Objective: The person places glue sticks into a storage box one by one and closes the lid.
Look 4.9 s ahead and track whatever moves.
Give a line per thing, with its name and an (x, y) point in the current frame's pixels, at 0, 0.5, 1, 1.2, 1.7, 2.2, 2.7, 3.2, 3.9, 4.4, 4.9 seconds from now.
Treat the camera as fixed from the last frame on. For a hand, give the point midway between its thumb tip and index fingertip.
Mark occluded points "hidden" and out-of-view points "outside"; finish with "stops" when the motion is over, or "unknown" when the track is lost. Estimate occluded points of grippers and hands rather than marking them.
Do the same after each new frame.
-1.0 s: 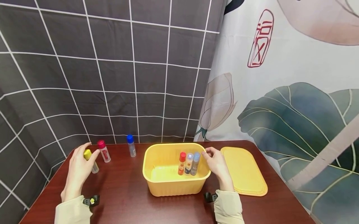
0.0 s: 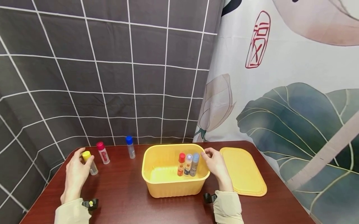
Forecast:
glue stick with yellow cap: (90, 163) (91, 163) (92, 161) (94, 160) (102, 155) (112, 152) (120, 151) (128, 149) (148, 143) (158, 149) (166, 157)
left hand: (88, 154) (88, 156) (90, 153) (91, 151) (99, 146) (111, 145) (120, 144) (128, 142) (152, 137) (164, 143) (171, 152)

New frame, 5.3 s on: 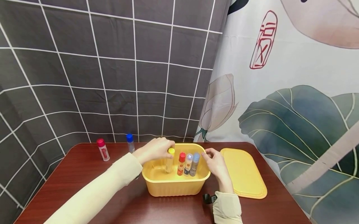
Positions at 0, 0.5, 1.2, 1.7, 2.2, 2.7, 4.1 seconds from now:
left hand: (175, 155) (177, 158) (179, 160) (179, 160) (180, 158) (171, 149) (135, 137)

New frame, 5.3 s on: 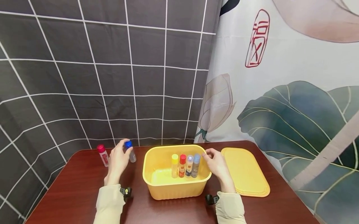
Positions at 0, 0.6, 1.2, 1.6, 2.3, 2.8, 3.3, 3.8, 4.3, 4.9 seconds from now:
glue stick with dark blue cap: (131, 152) (129, 146) (132, 143) (138, 145) (151, 149) (159, 156) (164, 159) (168, 163) stops
left hand: (131, 144) (128, 139) (130, 138) (137, 140) (152, 144) (162, 149) (168, 153) (172, 158) stops

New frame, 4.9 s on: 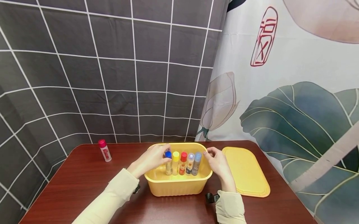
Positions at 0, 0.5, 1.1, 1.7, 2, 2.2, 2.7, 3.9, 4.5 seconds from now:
left hand: (173, 158) (174, 159) (168, 154) (137, 146) (122, 142) (114, 141) (109, 141) (106, 144) (106, 142)

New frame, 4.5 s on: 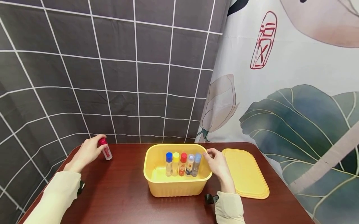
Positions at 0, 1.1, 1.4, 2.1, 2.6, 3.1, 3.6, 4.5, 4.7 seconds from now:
glue stick with magenta cap: (105, 149) (128, 142) (136, 141) (154, 144) (160, 152) (160, 157) (161, 162) stops
left hand: (107, 142) (130, 136) (138, 135) (158, 140) (164, 147) (166, 153) (167, 159) stops

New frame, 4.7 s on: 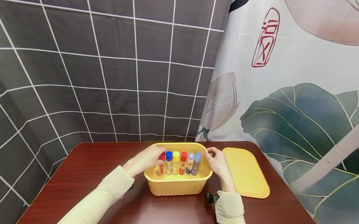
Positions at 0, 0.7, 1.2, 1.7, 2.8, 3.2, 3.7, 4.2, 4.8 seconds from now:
left hand: (168, 161) (169, 156) (162, 147) (153, 149) (150, 154) stops
right hand: (207, 153) (207, 153) (207, 153) (207, 153) (208, 150) (214, 154) (228, 164) (247, 169) (257, 178)

